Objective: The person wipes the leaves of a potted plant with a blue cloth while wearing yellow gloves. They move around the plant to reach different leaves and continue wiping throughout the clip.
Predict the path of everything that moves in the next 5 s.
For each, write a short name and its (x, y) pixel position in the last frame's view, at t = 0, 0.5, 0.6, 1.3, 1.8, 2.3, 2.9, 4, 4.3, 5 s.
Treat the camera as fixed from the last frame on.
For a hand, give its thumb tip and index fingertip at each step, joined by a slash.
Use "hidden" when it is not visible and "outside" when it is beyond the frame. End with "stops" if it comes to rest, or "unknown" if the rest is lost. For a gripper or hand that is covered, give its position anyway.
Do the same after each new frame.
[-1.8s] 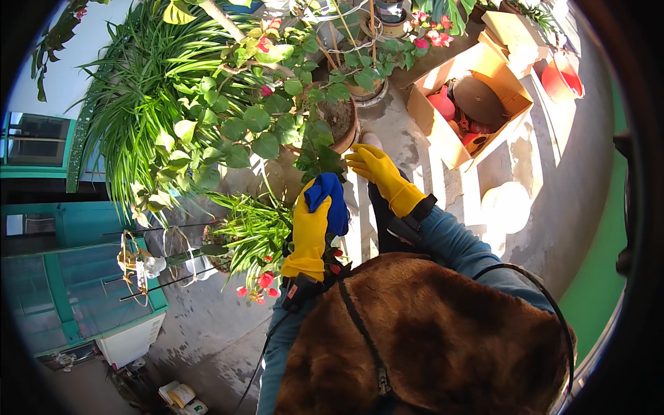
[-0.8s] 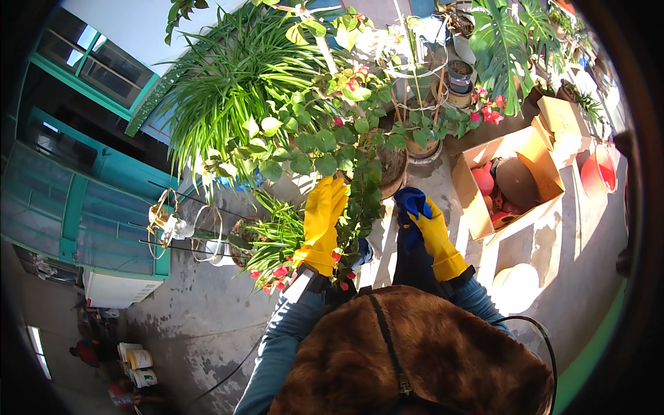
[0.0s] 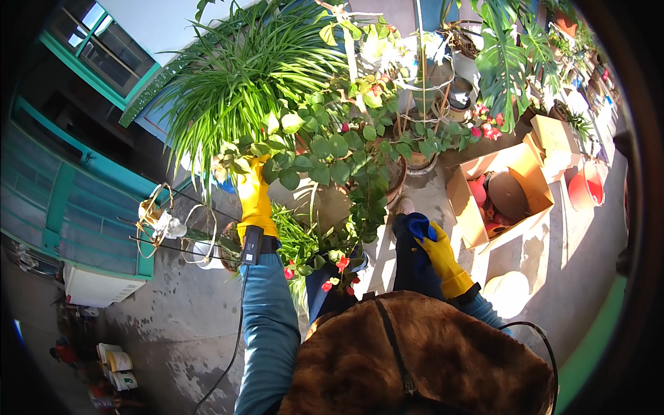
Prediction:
blue cloth: (418, 228) (363, 225) (344, 226) (343, 204) (313, 225) (343, 216) (332, 216) (341, 222) (341, 218) (326, 206)
left hand: (253, 168)/(257, 157) (292, 213)/(286, 189) (297, 217)/(292, 190) (310, 229)/(305, 200) (320, 234)/(324, 223) (298, 221)/(292, 199) (288, 219)/(297, 204) (298, 222)/(295, 201) (308, 229)/(300, 199) (301, 225)/(312, 206)
right hand: (419, 239)/(419, 223) (371, 235)/(361, 212) (353, 234)/(341, 213) (341, 211)/(336, 193) (318, 231)/(313, 210) (342, 224)/(335, 209) (330, 223)/(326, 211) (341, 232)/(342, 218) (342, 229)/(346, 212) (322, 210)/(324, 202)

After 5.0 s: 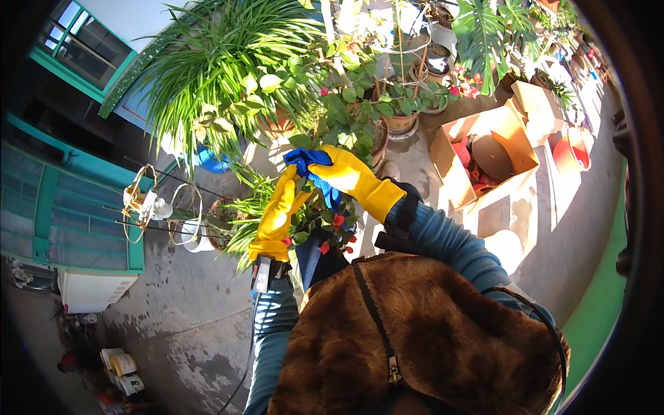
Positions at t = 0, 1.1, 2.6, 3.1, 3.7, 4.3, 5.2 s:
blue cloth: (310, 164) (326, 157) (351, 168) (333, 155) (310, 158) stops
left hand: (287, 182)/(296, 165) (267, 184)/(283, 168) (235, 146)/(259, 131) (250, 145)/(275, 133) (274, 144)/(291, 132) (270, 148)/(298, 137) (275, 148)/(299, 138)
right hand: (307, 167)/(308, 161) (323, 162)/(320, 155) (349, 172)/(349, 165) (334, 162)/(333, 150) (328, 170)/(313, 134) (319, 177)/(305, 155) (323, 174)/(311, 143)

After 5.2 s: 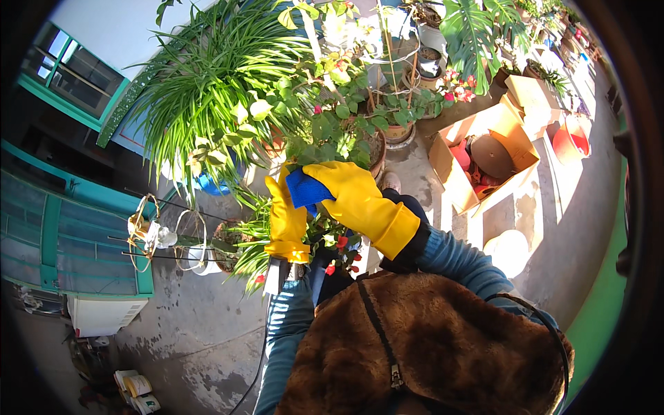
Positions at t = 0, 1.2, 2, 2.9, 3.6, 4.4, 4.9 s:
blue cloth: (306, 190) (305, 199) (322, 180) (317, 196) (323, 179) (317, 212) (335, 206)
left hand: (271, 176)/(295, 162) (276, 190)/(297, 172) (251, 184)/(276, 162) (252, 184)/(284, 164) (252, 179)/(278, 160) (273, 176)/(293, 165) (270, 187)/(292, 188)
right hand: (321, 199)/(306, 170) (315, 214)/(301, 192) (336, 185)/(325, 162) (330, 197)/(323, 195) (340, 185)/(326, 165) (329, 206)/(314, 199) (344, 207)/(341, 195)

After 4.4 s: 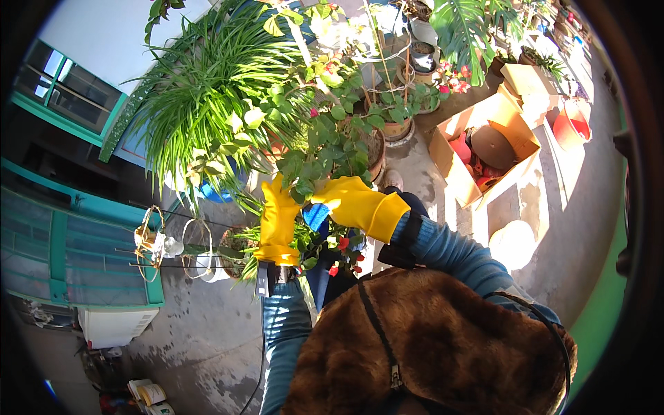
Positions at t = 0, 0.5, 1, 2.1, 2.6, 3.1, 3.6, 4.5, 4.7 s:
blue cloth: (316, 215) (334, 207) (328, 208) (326, 204) (335, 198) (322, 173) (314, 188) (320, 203) (310, 191)
left hand: (271, 182)/(291, 170) (269, 193)/(291, 192) (293, 206)/(306, 205) (283, 206)/(305, 200) (273, 203)/(298, 195) (285, 204)/(308, 196) (316, 207)/(322, 199) (320, 203)/(334, 197) (308, 204)/(320, 198)
right hand: (328, 208)/(313, 202) (343, 208)/(340, 196) (323, 204)/(327, 193) (322, 202)/(326, 190) (336, 198)/(339, 186) (326, 178)/(325, 165) (326, 189)/(317, 181) (325, 201)/(326, 193) (318, 192)/(321, 181)

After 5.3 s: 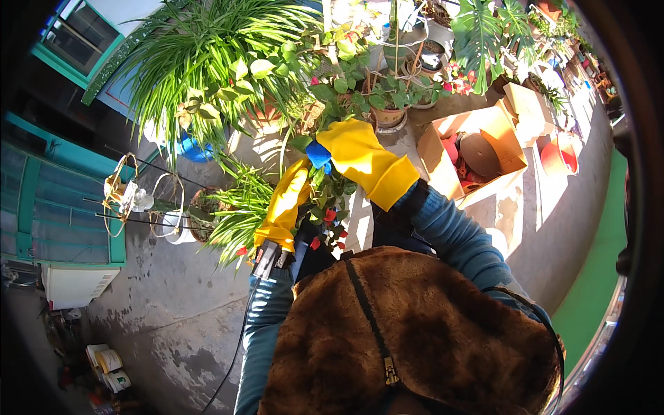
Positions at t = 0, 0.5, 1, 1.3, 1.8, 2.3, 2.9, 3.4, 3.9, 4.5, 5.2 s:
blue cloth: (317, 155) (328, 139) (319, 161) (316, 168) (312, 169) (316, 143) (349, 160) (360, 165) (356, 165) (340, 169) (310, 168)
left hand: (300, 170)/(310, 162) (307, 173)/(311, 160) (294, 166)/(300, 161) (294, 166)/(302, 163) (291, 157)/(312, 157) (271, 159)/(299, 152) (264, 152)/(263, 141) (258, 157)/(262, 144) (257, 135)/(255, 124) (276, 131)/(264, 109) (301, 176)/(298, 161)
right hand: (328, 153)/(327, 150) (339, 138)/(333, 130) (328, 161)/(325, 159) (325, 167)/(324, 163) (320, 166)/(317, 160) (323, 147)/(316, 129) (355, 164)/(354, 147) (366, 167)/(366, 157) (362, 168)/(361, 157) (346, 172)/(344, 157) (318, 176)/(315, 157)

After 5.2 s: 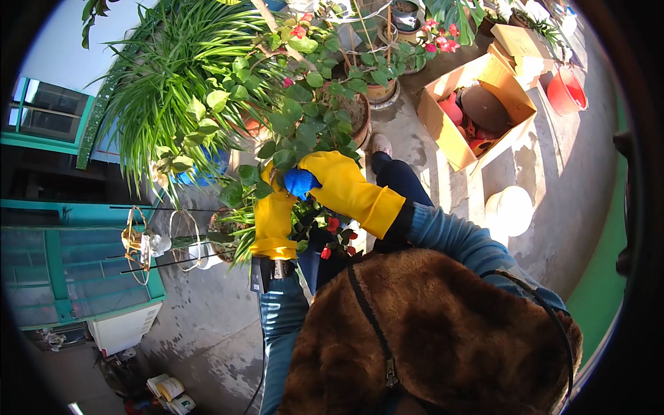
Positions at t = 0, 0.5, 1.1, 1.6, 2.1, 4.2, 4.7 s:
blue cloth: (300, 183) (308, 188) (299, 192) (313, 176) (319, 194) (307, 181) (296, 163)
left hand: (296, 190)/(289, 175) (305, 197)/(299, 183) (305, 191)/(297, 179) (302, 180)/(292, 162) (300, 183)/(295, 166) (301, 186)/(296, 174) (304, 180)/(297, 161)
right hand: (310, 189)/(302, 170) (327, 199)/(316, 186) (324, 198)/(311, 186) (321, 183)/(317, 168) (309, 189)/(301, 169) (310, 184)/(307, 172) (300, 166)/(301, 159)

